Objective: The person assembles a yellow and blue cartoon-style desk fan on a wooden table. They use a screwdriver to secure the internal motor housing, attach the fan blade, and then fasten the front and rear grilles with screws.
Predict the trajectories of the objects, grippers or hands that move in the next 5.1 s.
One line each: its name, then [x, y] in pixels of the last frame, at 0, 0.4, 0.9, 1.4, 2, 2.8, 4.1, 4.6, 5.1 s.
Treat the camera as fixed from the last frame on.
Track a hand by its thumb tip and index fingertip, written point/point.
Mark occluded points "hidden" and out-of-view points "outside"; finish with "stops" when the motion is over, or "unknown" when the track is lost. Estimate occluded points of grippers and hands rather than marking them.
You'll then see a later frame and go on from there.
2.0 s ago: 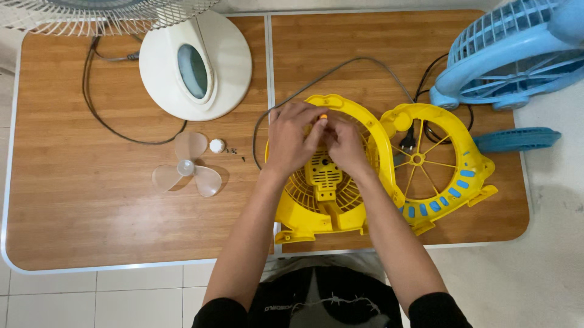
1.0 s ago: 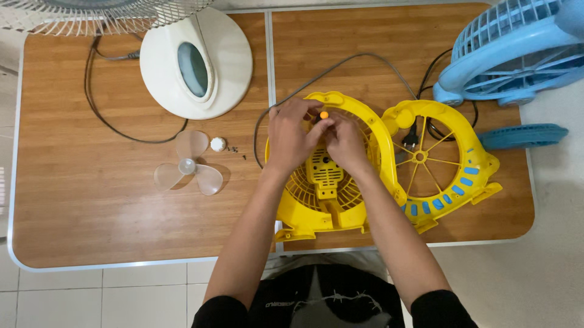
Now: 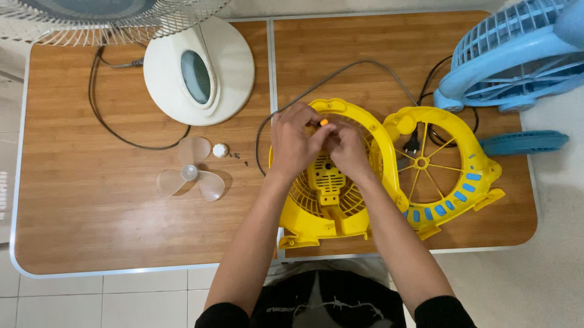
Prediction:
yellow fan rear grille with motor housing: [330, 174] [330, 174] [330, 174] [330, 174] [329, 172] [331, 153] [329, 142] stops
left hand: [331, 128]/[318, 123] [329, 129]/[330, 117] [334, 128]/[320, 123] [330, 130]/[327, 116] [328, 138]/[337, 114] [315, 173]/[310, 149] [316, 166]/[310, 146] stops
right hand: [324, 136]/[319, 123] [324, 133]/[324, 123] [327, 133]/[321, 122] [325, 132]/[323, 117] [341, 174]/[337, 136] [338, 152]/[330, 143] [332, 140]/[330, 136] stops

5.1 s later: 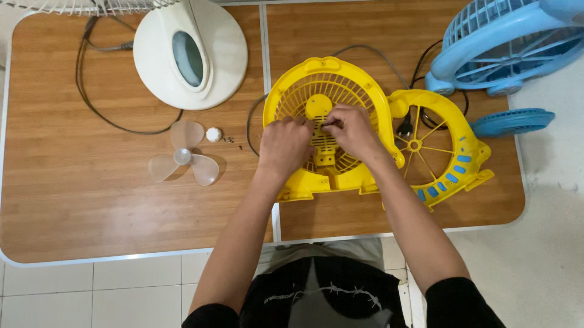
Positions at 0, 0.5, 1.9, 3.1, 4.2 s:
left hand: [309, 149]/[304, 133] [309, 149]/[304, 130] [246, 135]/[238, 123] [230, 143]/[233, 140] [242, 132]/[245, 115]
right hand: [326, 128]/[327, 123] [328, 127]/[326, 123] [271, 133]/[267, 130] [248, 140]/[237, 137] [260, 129]/[253, 119]

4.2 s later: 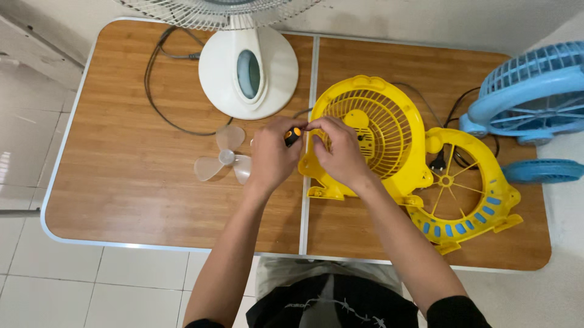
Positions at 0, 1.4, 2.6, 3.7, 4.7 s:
black and orange screwdriver: [292, 135] [353, 158] [345, 141] hidden [353, 153]
left hand: [299, 138]/[304, 124] [350, 165]/[351, 157] [335, 141]/[338, 137] [335, 140]/[338, 139] [348, 155]/[350, 146]
right hand: [314, 138]/[310, 129] [381, 169]/[367, 159] [349, 170]/[361, 121] [355, 168]/[363, 123] [380, 158]/[377, 146]

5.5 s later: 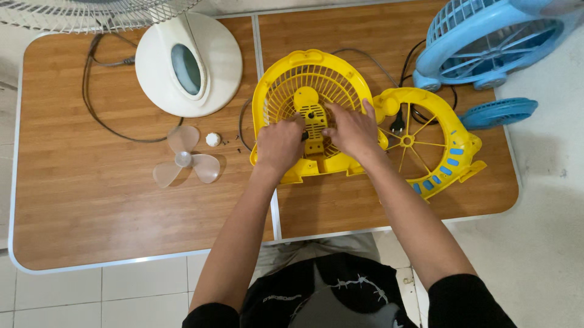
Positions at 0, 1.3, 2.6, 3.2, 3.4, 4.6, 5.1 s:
black and orange screwdriver: [304, 136] [303, 135] [299, 133] [232, 138] [239, 145] [191, 167] [195, 170]
left hand: [298, 138]/[296, 126] [304, 139]/[300, 123] [302, 135]/[296, 127] [232, 140]/[234, 133] [229, 147]/[236, 141] [197, 169]/[183, 148] [199, 177]/[185, 150]
right hand: [324, 133]/[329, 106] [325, 131]/[329, 113] [316, 130]/[313, 104] [256, 137]/[246, 126] [250, 142]/[242, 132] [216, 167]/[202, 151] [220, 169]/[211, 148]

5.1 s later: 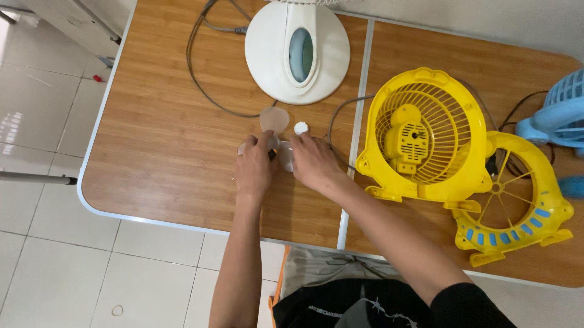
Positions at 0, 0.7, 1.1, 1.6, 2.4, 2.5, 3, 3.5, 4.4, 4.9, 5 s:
black and orange screwdriver: [272, 155] [320, 145] [400, 142] [426, 145] [395, 135] [382, 133] [305, 135] [291, 150] [386, 139] [436, 147] [437, 147]
translucent three-blade fan propeller: [273, 142] [326, 130] [417, 124] [449, 131] [409, 122] [396, 118] [313, 126] [295, 139] [398, 123] [453, 132] [453, 133]
left hand: [274, 162]/[270, 132] [330, 146]/[322, 119] [404, 146]/[412, 110] [434, 155]/[446, 120] [405, 134]/[411, 104] [392, 133]/[392, 104] [311, 139]/[309, 115] [301, 155]/[290, 135] [399, 142]/[400, 110] [441, 152]/[453, 121] [444, 151]/[454, 121]
right hand: [297, 161]/[294, 138] [337, 132]/[330, 115] [414, 125]/[418, 107] [444, 129]/[443, 119] [417, 124]/[414, 122] [407, 123]/[405, 119] [345, 139]/[338, 128] [321, 144]/[313, 137] [394, 130]/[402, 116] [446, 138]/[451, 125] [445, 139]/[450, 128]

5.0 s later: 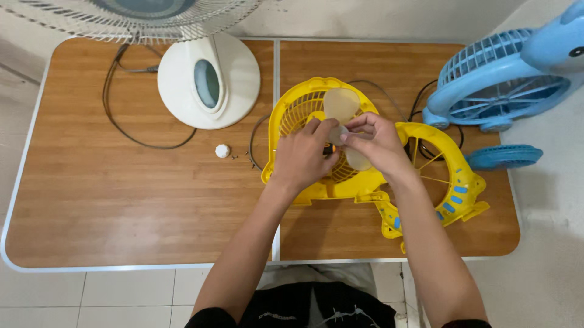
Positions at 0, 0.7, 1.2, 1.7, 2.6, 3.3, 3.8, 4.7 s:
black and orange screwdriver: [328, 149] [324, 143] [325, 143] [325, 135] [330, 144] [323, 140] [320, 144] [318, 146]
left hand: [337, 152]/[335, 123] [331, 151]/[332, 123] [334, 149]/[332, 124] [333, 140]/[329, 118] [343, 146]/[338, 122] [335, 143]/[325, 126] [333, 147]/[323, 130] [330, 149]/[322, 133]
right hand: [343, 139]/[348, 128] [340, 136]/[342, 133] [341, 134]/[343, 132] [346, 132]/[346, 129] [347, 133]/[350, 125] [350, 135]/[352, 133] [344, 139]/[346, 138] [348, 141]/[346, 141]

